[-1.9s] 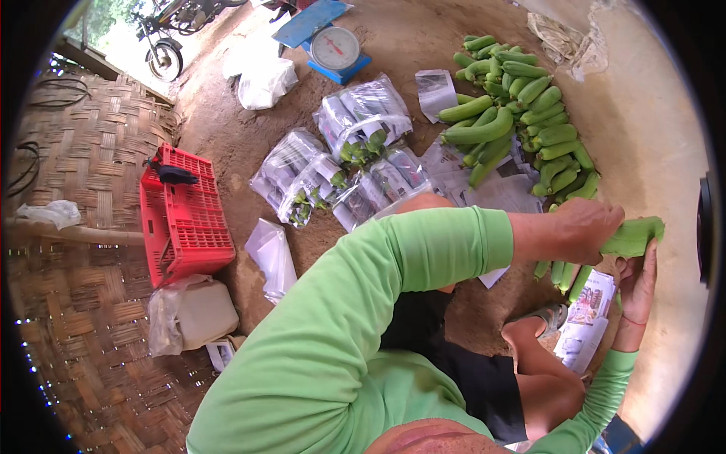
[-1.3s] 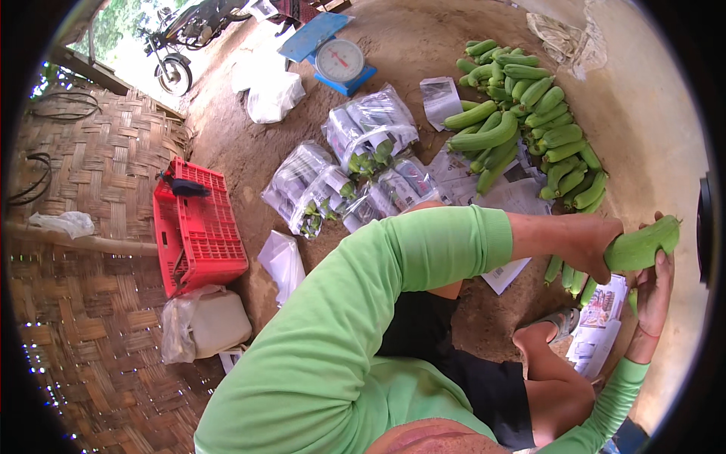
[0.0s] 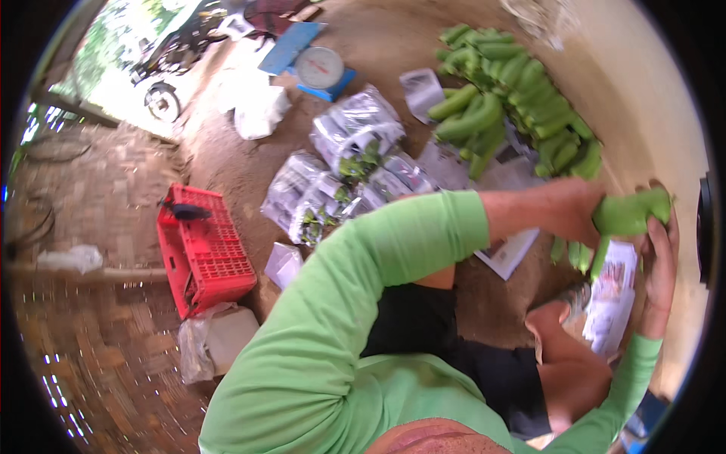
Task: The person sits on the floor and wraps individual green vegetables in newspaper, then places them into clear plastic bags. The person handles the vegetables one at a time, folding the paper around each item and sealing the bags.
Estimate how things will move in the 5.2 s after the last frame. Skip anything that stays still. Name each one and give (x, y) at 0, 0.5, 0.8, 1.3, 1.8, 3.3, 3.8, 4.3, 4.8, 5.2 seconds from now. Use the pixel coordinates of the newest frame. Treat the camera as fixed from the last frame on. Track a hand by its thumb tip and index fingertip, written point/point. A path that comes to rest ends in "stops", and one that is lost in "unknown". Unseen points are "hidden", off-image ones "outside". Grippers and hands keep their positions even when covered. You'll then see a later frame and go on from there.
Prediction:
green sponge gourd: (627, 213) hidden hidden hidden hidden (493, 225) (509, 223) (490, 223) (488, 248) (499, 220)
newspaper sheet with coffee advert: (507, 244) (507, 244) (507, 244) (504, 229) (508, 221) (514, 202) (520, 201) (503, 210) (507, 225) (506, 192)
left hand: (591, 245)/(592, 211) (567, 154)/(563, 110) (554, 158)/(557, 117) (548, 163)/(538, 128) (545, 170)/(535, 135) (501, 217)/(497, 225) (492, 222)/(488, 220) (497, 232)/(510, 205) (500, 259)/(511, 242) (503, 239)/(501, 223)
right hand: (653, 215)/(650, 184) (577, 208)/(575, 200) (501, 242)/(504, 231) (480, 256)/(481, 238) (487, 252)/(486, 248) (503, 234)/(503, 234) (503, 224)/(504, 217) (501, 235)/(500, 224) (515, 254)/(516, 234) (510, 224)/(513, 189)

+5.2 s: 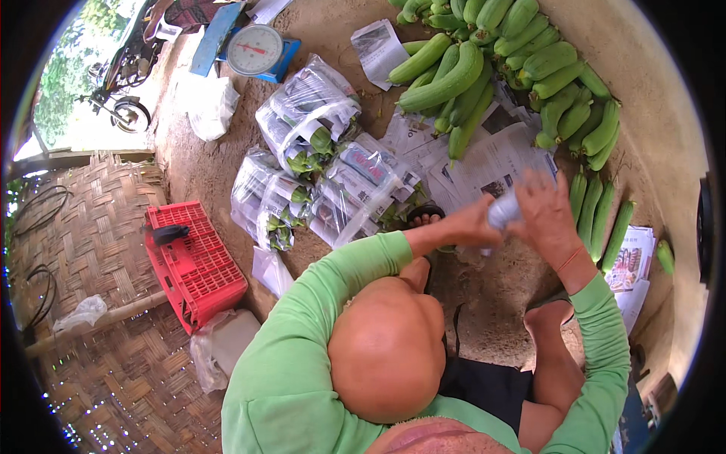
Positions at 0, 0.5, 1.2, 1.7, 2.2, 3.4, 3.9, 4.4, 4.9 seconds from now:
green sponge gourd: (499, 215) (432, 148) (382, 151) (385, 144) (337, 128) hidden hidden hidden hidden
newspaper sheet with coffee advert: (504, 210) (426, 142) (376, 143) (380, 132) (338, 129) hidden hidden hidden hidden
left hand: (503, 241)/(503, 214) (440, 152)/(448, 148) (389, 140)/(395, 143) (319, 112)/(312, 103) (322, 110)/(322, 96) (264, 191)/(260, 184) (275, 197)/(266, 182) (607, 315)/(611, 298) (626, 341)/(635, 322)
right hand: (513, 222)/(519, 177) (438, 200)/(470, 146) (400, 190)/(409, 162) (395, 164)/(400, 162) (343, 146)/(356, 135) (508, 202)/(506, 188) (592, 286)/(597, 260) (616, 278)/(619, 260) (633, 290)/(636, 276)

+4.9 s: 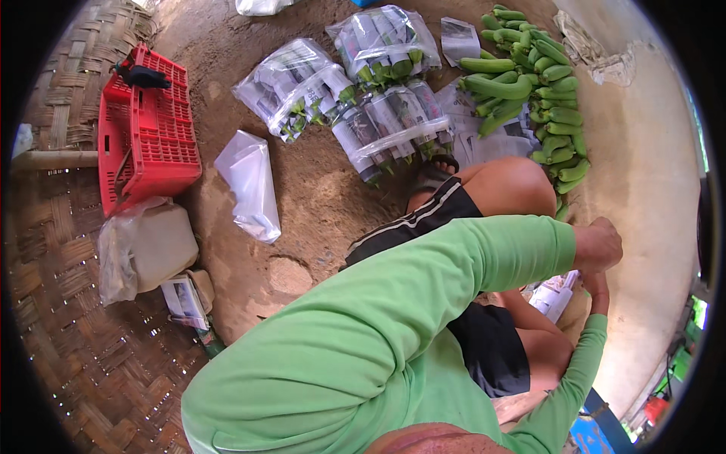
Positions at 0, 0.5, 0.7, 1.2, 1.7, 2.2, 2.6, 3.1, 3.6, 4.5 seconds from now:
newspaper sheet with group photo: (503, 148) (503, 148) (503, 148) (503, 148) (503, 148) (503, 148) (503, 148) (503, 148) (506, 169) (511, 198)
left hand: (595, 269)/(597, 261) (596, 270)/(601, 271) (581, 263)/(583, 262) (500, 275)/(509, 266) (517, 277)/(529, 270) (513, 291)/(519, 286) (523, 284)/(533, 276) (524, 280)/(536, 271) (527, 274)/(539, 267) (488, 235)/(493, 226)
right hand: (580, 264)/(581, 257) (597, 252)/(597, 246) (576, 254)/(579, 249) (576, 246)/(580, 240) (560, 252)/(559, 248) (547, 252)/(547, 251) (557, 205)/(558, 208) (506, 196)/(512, 193) (515, 183)/(519, 185) (467, 210)/(466, 209)

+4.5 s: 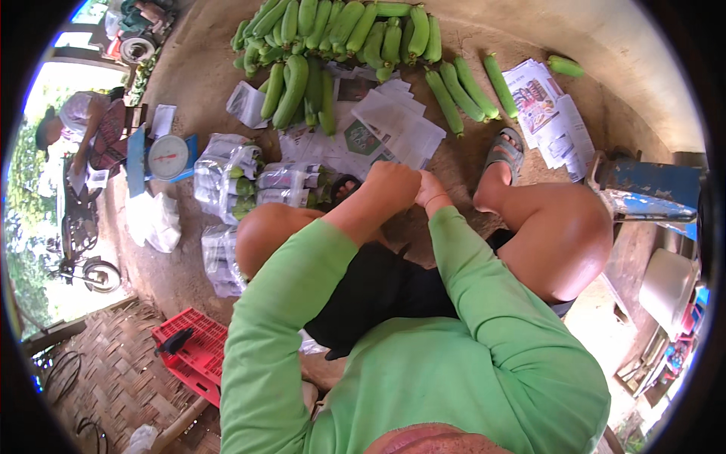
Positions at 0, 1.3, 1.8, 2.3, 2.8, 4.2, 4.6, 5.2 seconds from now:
green sponge gourd: (445, 102) (445, 102) (445, 102) (445, 102) (445, 102) (380, 147) (381, 175) (379, 159)
newspaper sheet with group photo: (399, 131) (361, 165) (368, 170) (373, 165) (365, 164) (367, 164) (362, 157) (360, 150)
left hand: (402, 200)/(401, 185) (379, 176)/(374, 176) (383, 178)/(380, 179) (382, 199)/(384, 195) (379, 194)/(382, 190) (377, 201)/(379, 199) (376, 199)/(376, 196) (363, 174)/(356, 168)
right hand: (403, 171)/(401, 172) (391, 165)/(383, 173) (390, 166)/(383, 174) (406, 173)/(403, 174) (412, 171)/(413, 178) (409, 154)/(409, 145) (408, 174)/(402, 161) (381, 176)/(381, 165)

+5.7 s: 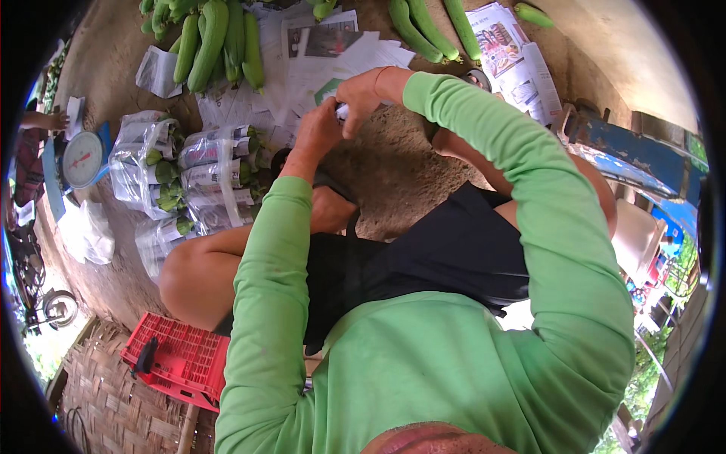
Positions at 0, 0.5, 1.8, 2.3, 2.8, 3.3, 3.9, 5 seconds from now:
green sponge gourd: (343, 110) (340, 122) hidden (282, 124) (291, 108) (294, 114) (143, 111) (251, 208)
newspaper sheet with group photo: (343, 110) (338, 118) (276, 83) (282, 97) (290, 100) (291, 107) (138, 118) (259, 200)
left hand: (354, 129)/(338, 102) (353, 141)/(343, 121) (245, 114)/(276, 68) (241, 106)/(274, 70) (258, 97)/(285, 79) (260, 104)/(289, 100) (117, 124)/(134, 86) (240, 209)/(236, 210)
right hand: (351, 137)/(350, 118) (360, 123)/(340, 101) (292, 8)/(308, 8) (279, 33)/(289, 15) (280, 48)/(288, 34) (277, 54)/(261, 76) (207, 140)/(208, 83) (284, 202)/(288, 194)

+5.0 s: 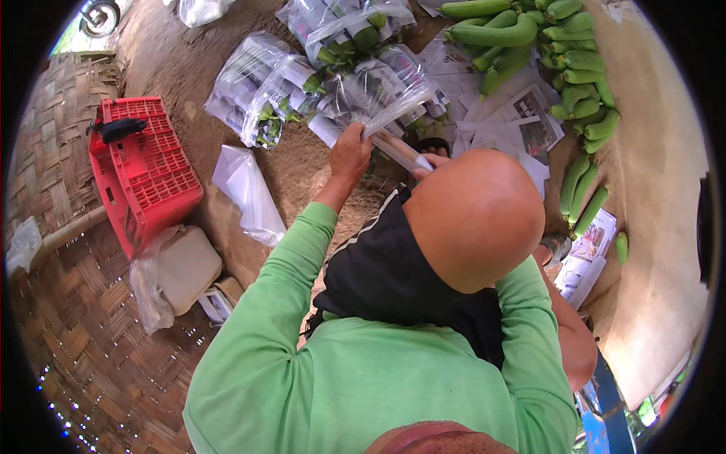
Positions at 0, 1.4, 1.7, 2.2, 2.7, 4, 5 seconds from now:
clear plastic bag of wrapped gourds: (380, 100) (443, 103) stops
green sponge gourd: (582, 193) (582, 193) (591, 189) (564, 124) (542, 132) (533, 149) (503, 179)
newspaper sheet with green hexagon: (549, 247) (549, 247) (549, 247) (549, 247) (486, 164) (514, 159) (507, 163)
left hand: (369, 133)/(364, 130) (576, 233)/(590, 205) (541, 201)/(546, 176) (558, 125)/(551, 124) (545, 142)/(524, 130) (521, 166)/(504, 142) (490, 179)/(486, 171)
right hand: (413, 175)/(414, 171) (561, 196)/(570, 198) (571, 193)/(573, 196) (548, 142)/(534, 122) (506, 203)/(515, 204) (508, 193)/(509, 188) (489, 188)/(484, 189)

